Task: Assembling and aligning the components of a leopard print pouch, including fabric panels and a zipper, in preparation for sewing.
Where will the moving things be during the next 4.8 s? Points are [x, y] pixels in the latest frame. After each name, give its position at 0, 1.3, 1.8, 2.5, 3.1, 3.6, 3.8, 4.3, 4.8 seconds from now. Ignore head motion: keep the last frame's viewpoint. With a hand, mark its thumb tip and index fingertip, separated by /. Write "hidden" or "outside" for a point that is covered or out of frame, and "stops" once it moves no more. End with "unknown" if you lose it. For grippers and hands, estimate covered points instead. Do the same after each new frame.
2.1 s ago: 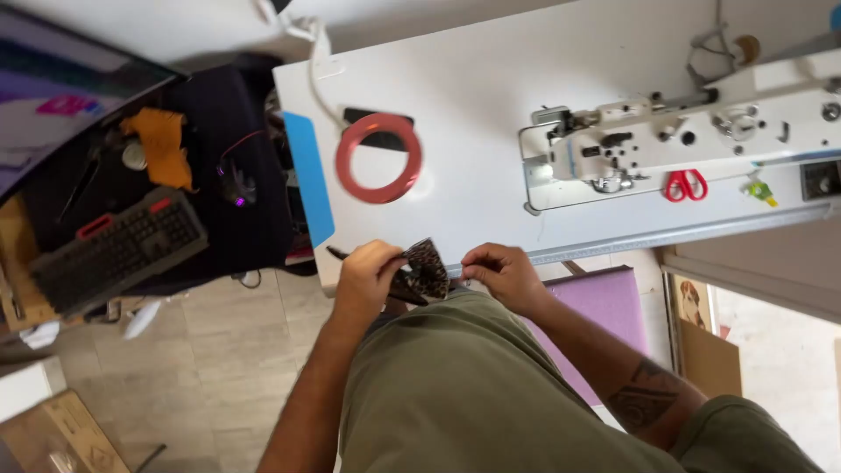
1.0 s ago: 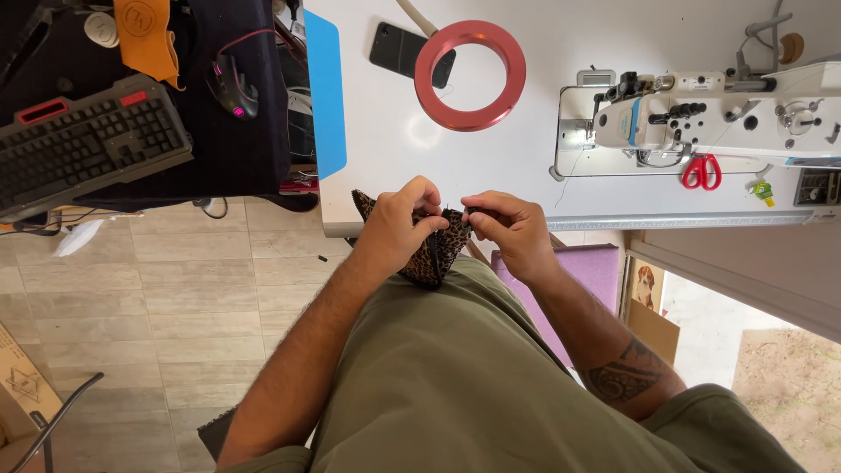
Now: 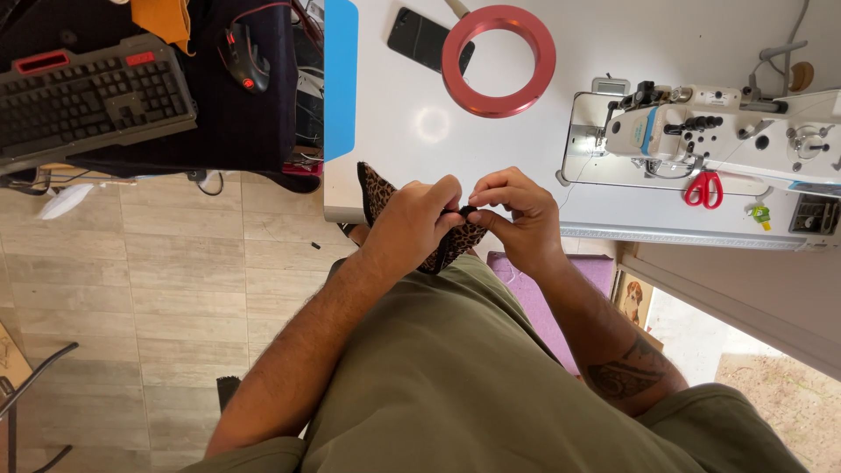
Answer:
leopard print panel with round tan logo patch: [456, 240] [467, 224] [454, 232] [424, 266] [391, 246] [390, 272] [383, 273] [384, 269] [393, 268]
U-shaped leopard print zipper strip: [376, 192] [367, 192] [360, 196] [453, 229] [454, 242] [468, 242] [472, 243] [477, 229] [484, 228]
left hand: [463, 215]/[446, 211] [462, 219]/[451, 198] [459, 201]/[459, 195] [409, 306]/[428, 287] [380, 186]/[401, 191] [437, 217]/[416, 233] [438, 221]/[417, 234] [440, 220]/[418, 235] [452, 215]/[424, 230]
right hand: [465, 214]/[470, 205] [470, 201]/[474, 197] [459, 207]/[466, 200] [494, 197]/[498, 192] [472, 193]/[476, 188] [458, 209]/[462, 201] [455, 215]/[459, 207] [453, 218]/[457, 214] [461, 213]/[460, 208]

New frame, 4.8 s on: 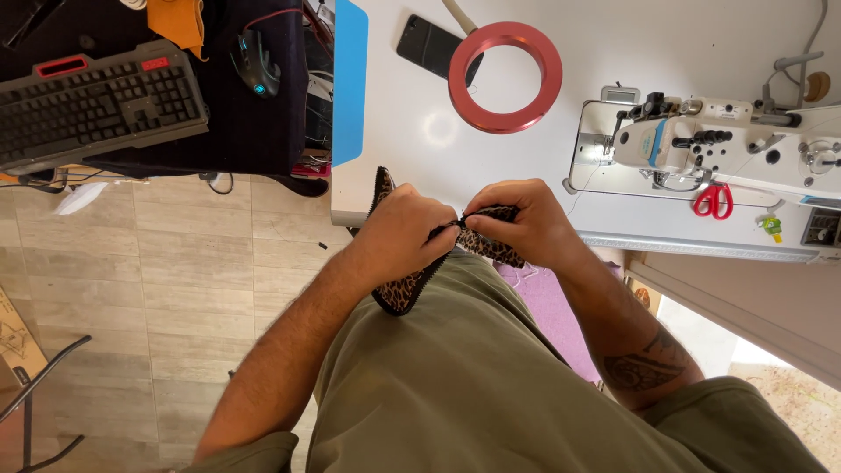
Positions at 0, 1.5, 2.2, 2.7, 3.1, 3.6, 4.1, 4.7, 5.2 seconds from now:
leopard print panel with round tan logo patch: [398, 276] [407, 253] [368, 187] [386, 196] [402, 210] [384, 202] [397, 211] [423, 225] [400, 200]
U-shaped leopard print zipper strip: [489, 239] [455, 198] [457, 161] [453, 157] [452, 151] [446, 163] [439, 167] [430, 173] [418, 170]
left hand: [457, 225]/[429, 239] [446, 178]/[420, 200] [435, 180]/[415, 205] [427, 187]/[417, 210] [428, 196]/[426, 201] [422, 198]/[419, 207] [416, 194]/[416, 199] [400, 175]/[403, 196] [398, 192]/[367, 142]
right hand: [466, 223]/[466, 219] [452, 198]/[451, 197] [441, 204]/[445, 215] [439, 200]/[441, 224] [443, 192]/[442, 209] [432, 202]/[436, 226] [425, 201]/[425, 221] [421, 205]/[426, 229] [432, 212]/[438, 230]

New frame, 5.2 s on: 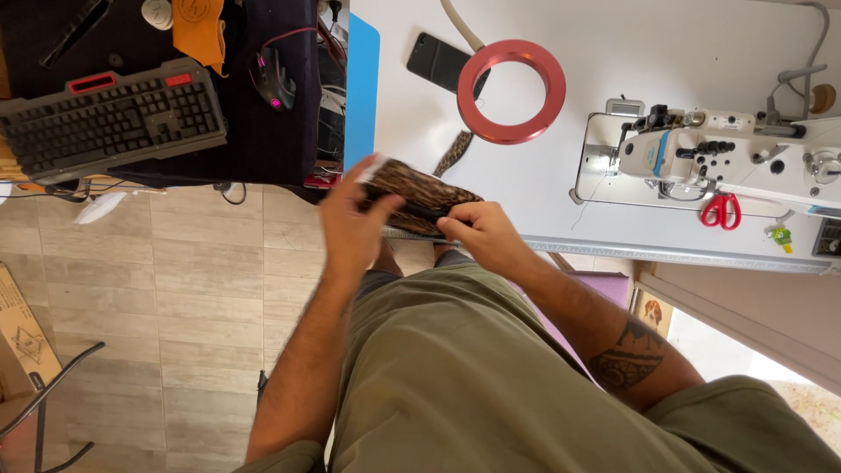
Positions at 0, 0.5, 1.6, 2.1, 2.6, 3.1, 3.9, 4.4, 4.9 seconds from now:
leopard print panel with round tan logo patch: [410, 210] [416, 211] [419, 225] [426, 204] [443, 180] [457, 180] [467, 186] [460, 195] [458, 189]
U-shaped leopard print zipper strip: [427, 181] [467, 180] [418, 190] [460, 161] [433, 135] [435, 139] [447, 138] [464, 154] [465, 142]
left hand: [408, 202]/[379, 154] [417, 262]/[400, 162] [412, 232]/[397, 188] [448, 173]/[457, 149] [381, 204]/[374, 198] [421, 209]/[389, 184] [415, 184]/[423, 160] [415, 178]/[424, 154] [409, 176]/[430, 148]
right hand: [441, 221]/[446, 239] [441, 222]/[450, 230] [502, 202]/[506, 214] [493, 243]/[494, 256] [518, 248]/[511, 239] [491, 196]/[504, 200] [509, 218]/[517, 223] [505, 227]/[505, 230] [497, 184]/[503, 166]

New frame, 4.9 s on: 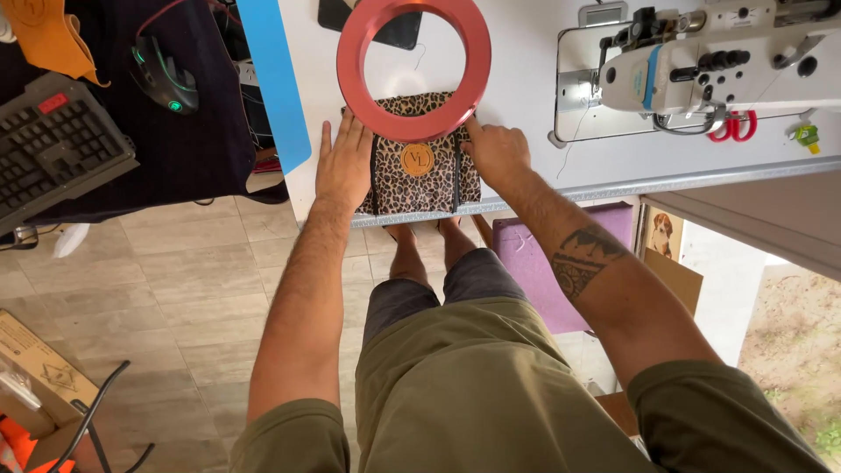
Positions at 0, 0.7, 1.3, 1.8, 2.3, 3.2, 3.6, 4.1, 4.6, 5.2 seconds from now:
leopard print panel with round tan logo patch: [417, 162] [420, 168] [424, 175] [424, 174] [426, 182] [447, 171] [447, 161] [457, 150] [468, 151] [470, 146]
U-shaped leopard print zipper strip: [413, 102] [418, 112] [423, 119] [422, 121] [418, 136] [445, 120] [451, 117] [458, 104] [463, 101] [407, 139]
left hand: [356, 158]/[372, 119] [352, 119]/[340, 100] [366, 125]/[361, 129] [366, 125]/[360, 128] [346, 210]/[343, 205] [395, 222]/[389, 231] [401, 216]/[379, 220] [403, 199]/[389, 200] [417, 211]/[407, 177] [417, 206]/[411, 175]
right hand: [462, 144]/[465, 119] [478, 107]/[481, 107] [473, 105]/[476, 108] [470, 109]/[473, 112] [491, 197]/[494, 202] [432, 220]/[439, 227] [433, 216]/[431, 219] [451, 202]/[455, 211] [436, 200]/[443, 211] [439, 203]/[445, 210]

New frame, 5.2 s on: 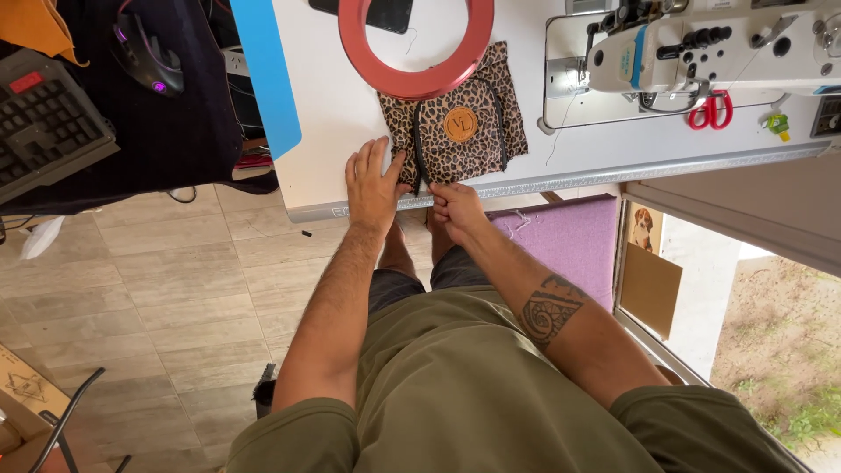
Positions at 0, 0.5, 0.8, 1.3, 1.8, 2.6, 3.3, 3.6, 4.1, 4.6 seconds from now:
leopard print panel with round tan logo patch: [460, 126] [493, 116] [477, 113] [467, 191] [545, 240] [422, 127] [415, 136] [418, 150] [419, 154] [424, 153]
U-shaped leopard print zipper strip: [397, 118] [413, 109] [454, 64] [432, 100] [414, 41] [380, 79] [392, 60] [406, 82] [409, 85] [381, 104]
left hand: [408, 186]/[402, 154] [415, 183]/[403, 154] [428, 143]/[442, 102] [397, 140]/[394, 90] [385, 136]/[390, 85] [413, 201]/[391, 169] [353, 97]/[362, 90] [363, 97]/[369, 101] [383, 101]/[383, 106] [372, 186]/[370, 174]
right hand: [430, 183]/[437, 191] [507, 172]/[508, 180] [472, 179]/[487, 185] [530, 240]/[531, 241] [555, 276]/[553, 271] [424, 198]/[428, 199] [445, 125]/[462, 102] [446, 143]/[472, 127] [450, 154]/[467, 157] [464, 151]/[468, 161]

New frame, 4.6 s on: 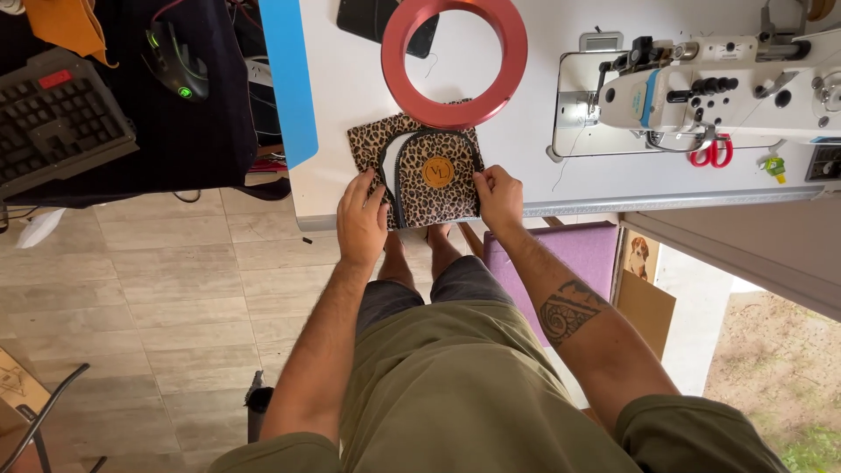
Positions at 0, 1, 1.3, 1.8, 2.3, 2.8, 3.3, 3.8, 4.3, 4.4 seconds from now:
leopard print panel with round tan logo patch: [438, 173] [429, 169] [428, 172] [428, 172] [428, 172] [428, 172] [428, 172] [428, 172] [421, 169] [421, 169]
U-shaped leopard print zipper strip: [401, 124] [423, 120] stops
left hand: [384, 201]/[384, 189] [431, 218]/[440, 179] [435, 266]/[434, 249] [386, 201]/[380, 182] [393, 228]/[376, 199] [398, 225]/[377, 195] [410, 221]/[405, 193] [429, 222]/[410, 189] [458, 220]/[466, 186] [458, 220]/[464, 188]
right hand: [475, 174]/[478, 183] [478, 195]/[480, 166] [479, 196]/[481, 168] [479, 196]/[481, 169] [465, 197]/[483, 165] [473, 201]/[483, 167] [472, 193]/[484, 167] stops

